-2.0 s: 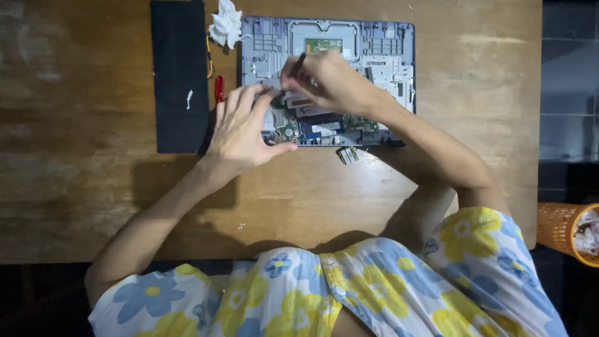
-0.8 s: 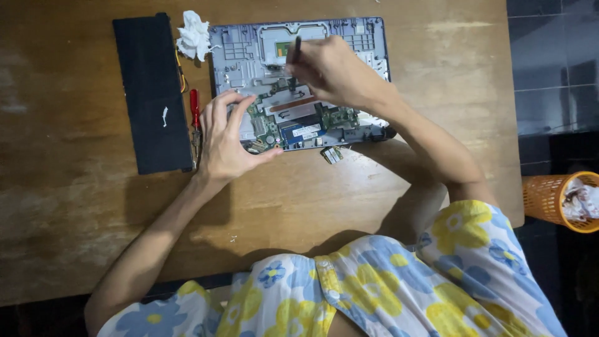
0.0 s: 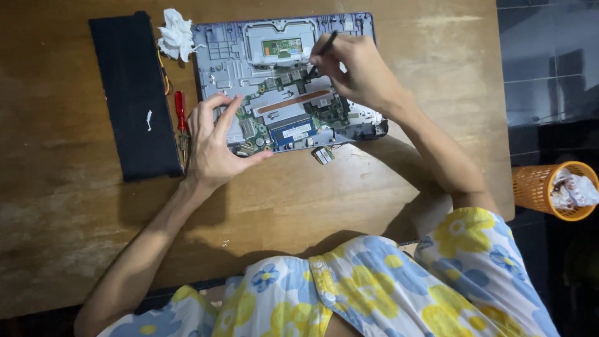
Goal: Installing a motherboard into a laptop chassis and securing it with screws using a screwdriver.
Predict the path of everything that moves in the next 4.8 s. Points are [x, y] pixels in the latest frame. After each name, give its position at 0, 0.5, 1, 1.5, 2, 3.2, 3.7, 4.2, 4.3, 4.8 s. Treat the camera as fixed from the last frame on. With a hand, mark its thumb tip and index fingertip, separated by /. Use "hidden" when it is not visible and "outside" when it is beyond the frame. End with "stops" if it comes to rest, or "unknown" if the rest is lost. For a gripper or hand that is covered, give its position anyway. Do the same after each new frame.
thin black brush: [322, 53] [310, 63] [304, 57] [338, 43] [348, 36] [340, 81] [328, 87] [329, 81] [329, 85] [319, 76]
right hand: [316, 58]/[316, 60] [303, 70]/[301, 73] [296, 62]/[298, 63] [333, 42]/[336, 49] [341, 38]/[338, 47] [325, 92]/[327, 98] [315, 95]/[318, 99] [319, 86]/[325, 86] [318, 95]/[324, 102] [312, 84]/[318, 91]

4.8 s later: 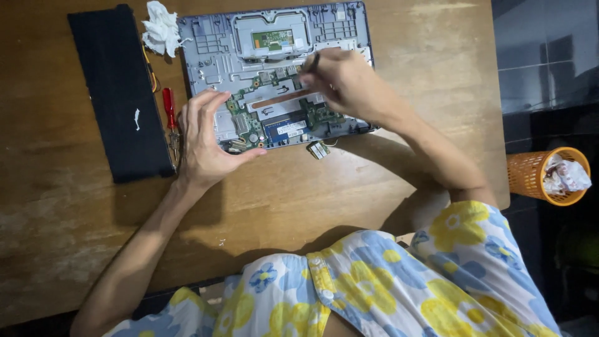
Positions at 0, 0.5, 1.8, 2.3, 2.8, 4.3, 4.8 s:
thin black brush: [312, 68] [296, 76] [264, 124] [265, 117] [280, 91] [331, 88] [340, 63]
right hand: [305, 77]/[311, 84] [285, 84]/[301, 99] [251, 140]/[260, 144] [260, 136]/[274, 141] [274, 102]/[284, 112] [315, 102]/[315, 107] [335, 79]/[337, 74]

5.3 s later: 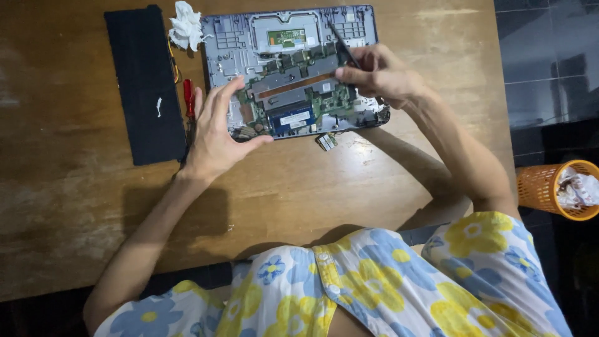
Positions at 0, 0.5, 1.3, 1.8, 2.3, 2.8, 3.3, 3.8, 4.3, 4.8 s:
green laptop motherboard: [295, 92] [280, 55] [212, 22] [209, 28] [210, 30] [210, 30] [211, 32] [212, 30] stops
thin black brush: [344, 51] [371, 25] [248, 95] [234, 92] [235, 92] [285, 77] [296, 94] [271, 68] [245, 55] [301, 30]
left hand: [274, 140]/[240, 80] [236, 76]/[225, 72] [201, 42]/[187, 29] [198, 50]/[186, 35] [200, 51]/[189, 38] [200, 52]/[188, 36] [201, 53]/[190, 38] [201, 50]/[189, 37] stops
right hand: [339, 77]/[342, 83] [348, 37]/[384, 44] [237, 102]/[234, 107] [224, 101]/[225, 108] [224, 109]/[222, 118] [273, 86]/[270, 90] [284, 116]/[294, 133] [270, 72]/[267, 76] [240, 62]/[260, 83] [306, 38]/[312, 54]

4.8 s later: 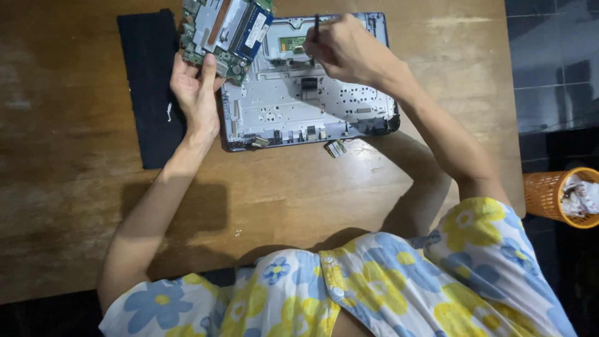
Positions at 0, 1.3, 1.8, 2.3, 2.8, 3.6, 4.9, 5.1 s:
green laptop motherboard: [225, 33] [225, 28] [223, 33] [150, 20] [150, 19] [306, 149] [284, 112] [282, 110]
thin black brush: [315, 37] [375, 66] [352, 71] [249, 89] [234, 91] [209, 94] stops
left hand: [211, 55]/[197, 41] [211, 56]/[199, 43] [210, 56]/[199, 45] [132, 18]/[123, 1] [137, 33]/[118, 20] [275, 149]/[278, 151] [243, 116]/[248, 117] [241, 113]/[248, 116]
right hand: [319, 44]/[325, 60] [353, 80]/[350, 85] [340, 80]/[336, 85] [252, 107]/[250, 101] [220, 105]/[201, 94] [347, 170]/[338, 136] [332, 143]/[335, 126] [331, 136]/[333, 120]

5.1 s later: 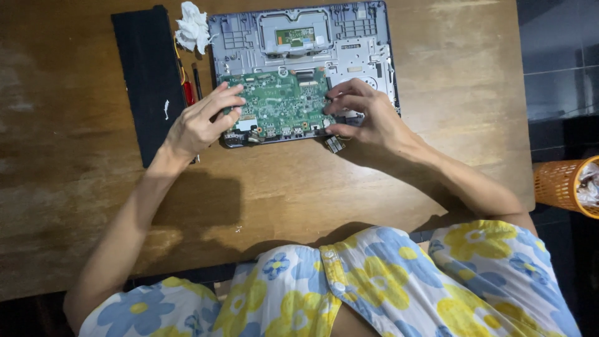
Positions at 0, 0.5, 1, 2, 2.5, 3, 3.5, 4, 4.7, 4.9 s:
left hand: [235, 111]/[243, 113] [223, 107]/[232, 103] [264, 146]/[263, 126] [258, 147]/[255, 123] [261, 144]/[256, 141] [253, 152]/[231, 87] [252, 147]/[238, 103] [265, 148]/[242, 104] [271, 147]/[263, 103] [270, 146]/[263, 101]
right hand: [327, 132]/[329, 116] [323, 126]/[323, 108] [323, 125]/[320, 106] [335, 127]/[330, 121] [330, 134]/[329, 120] [329, 135]/[331, 124] [330, 135]/[332, 125] [324, 134]/[326, 124] stops

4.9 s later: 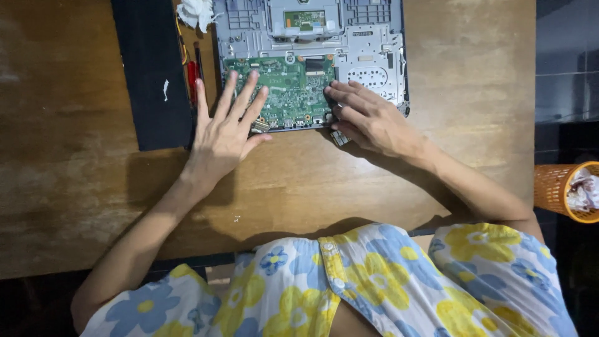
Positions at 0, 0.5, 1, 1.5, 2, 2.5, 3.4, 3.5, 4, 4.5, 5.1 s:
red-handled screwdriver: [192, 86] [192, 86] [192, 86] [193, 79] [252, 67] [297, 33] [324, 30] [324, 33] [315, 44] [310, 59] [326, 75]
left hand: [274, 136]/[269, 88] [278, 140]/[281, 99] [182, 89]/[180, 79] [196, 80]/[185, 87] [254, 61]/[257, 53] [273, 34]/[289, 31] [287, 75]/[283, 49] [283, 68]/[285, 52] [282, 69]/[285, 65] [281, 70]/[280, 76] [271, 63]/[277, 65]
right hand: [330, 128]/[331, 115] [327, 135]/[310, 116] [331, 137]/[319, 106] [340, 133]/[324, 114] [309, 67]/[298, 6] [308, 4]/[317, 15] [317, 29]/[317, 36] [316, 32]/[318, 37] [308, 51]/[311, 49] [301, 71]/[302, 69] [314, 84]/[312, 79]

